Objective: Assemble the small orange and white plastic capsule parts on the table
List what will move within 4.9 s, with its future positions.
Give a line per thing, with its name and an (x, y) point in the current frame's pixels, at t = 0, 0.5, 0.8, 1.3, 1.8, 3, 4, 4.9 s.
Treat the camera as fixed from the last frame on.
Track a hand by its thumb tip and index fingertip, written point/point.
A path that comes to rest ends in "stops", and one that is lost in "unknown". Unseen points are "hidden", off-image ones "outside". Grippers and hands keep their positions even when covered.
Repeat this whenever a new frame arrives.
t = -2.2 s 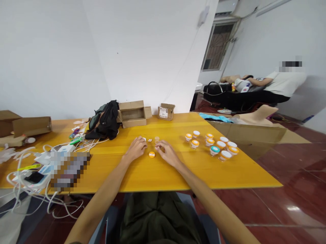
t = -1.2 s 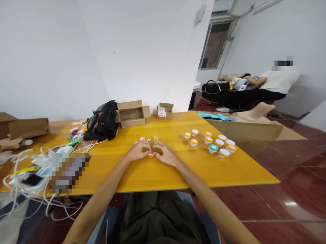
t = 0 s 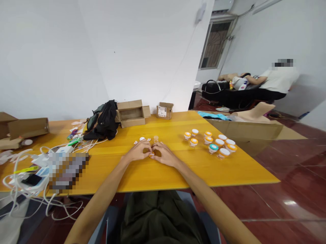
white round capsule cap: (142, 139) (142, 139) (142, 139) (142, 139) (142, 140) (151, 153) (151, 150) (153, 150)
left hand: (151, 153)/(151, 156) (151, 153)/(151, 156) (151, 154)/(151, 156) (141, 143)/(144, 139) (143, 142)/(144, 140) (152, 157)/(152, 153) (152, 153)/(153, 150) (153, 153)/(154, 149)
right hand: (150, 157)/(150, 155) (151, 157)/(150, 155) (151, 157)/(150, 155) (152, 154)/(149, 149) (161, 147)/(156, 145) (159, 147)/(156, 147) (153, 149)/(150, 151) (154, 151)/(150, 151)

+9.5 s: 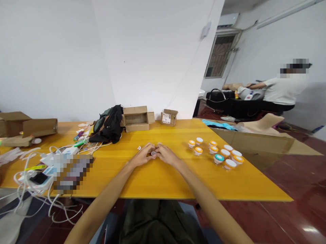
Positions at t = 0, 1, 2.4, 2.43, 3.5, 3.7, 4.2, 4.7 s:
small white plastic clip: (139, 147) hidden (151, 145) (152, 145) (157, 146) stops
small white plastic connector: (152, 145) (152, 145) (156, 147) (156, 147) (159, 146) stops
left hand: (156, 157)/(156, 152) (150, 155)/(154, 150) (152, 144)/(152, 144) (153, 145)/(153, 144) (158, 149)/(158, 146) (157, 149)/(158, 146) (158, 150)/(156, 148) (160, 150)/(157, 149)
right hand: (155, 154)/(153, 157) (162, 151)/(159, 150) (153, 151)/(154, 149) (153, 151)/(154, 149) (156, 147)/(158, 146) stops

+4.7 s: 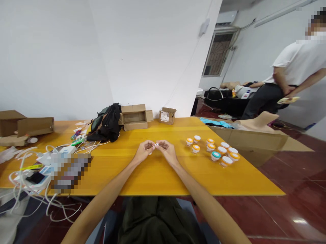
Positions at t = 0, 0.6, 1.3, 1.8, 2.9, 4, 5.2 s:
left hand: (158, 148)/(155, 147) (152, 145)/(153, 143) (155, 142)/(155, 140) (155, 143)/(157, 144) (158, 145)/(154, 143) (157, 146)/(152, 145) (157, 146)/(157, 146)

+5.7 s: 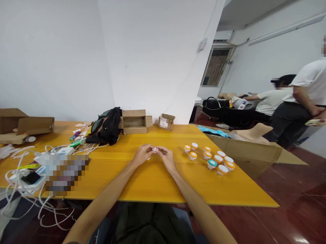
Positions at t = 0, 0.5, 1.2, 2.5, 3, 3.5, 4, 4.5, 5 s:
small white plastic connector: (155, 150) (155, 149) (155, 149) (155, 149) (154, 148) (155, 150) (153, 153) (151, 155) (151, 156)
left hand: (157, 151)/(155, 151) (157, 150)/(155, 150) (157, 150)/(154, 150) (158, 150)/(155, 150) (156, 149)/(155, 149) (155, 149)/(154, 149) (150, 163)/(149, 156) (153, 163)/(150, 158) (153, 163)/(151, 158)
right hand: (155, 150)/(154, 149) (155, 150)/(154, 149) (154, 150)/(155, 149) (155, 150)/(155, 151) (155, 150)/(155, 148) (153, 152)/(152, 149) (151, 153)/(151, 153) (149, 155)/(147, 155) (150, 155)/(146, 156)

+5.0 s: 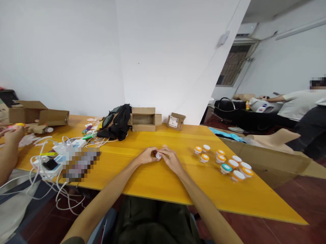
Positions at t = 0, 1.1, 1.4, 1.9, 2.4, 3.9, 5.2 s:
left hand: (160, 161)/(159, 156) (161, 160)/(159, 157) (161, 159)/(158, 158) (161, 159)/(158, 158) (160, 159)/(157, 158) (160, 159)/(159, 157) (162, 155)/(162, 149)
right hand: (158, 153)/(154, 153) (158, 153)/(155, 154) (158, 153)/(155, 155) (158, 153)/(155, 154) (157, 153)/(155, 154) (158, 153)/(156, 155) (162, 152)/(161, 150)

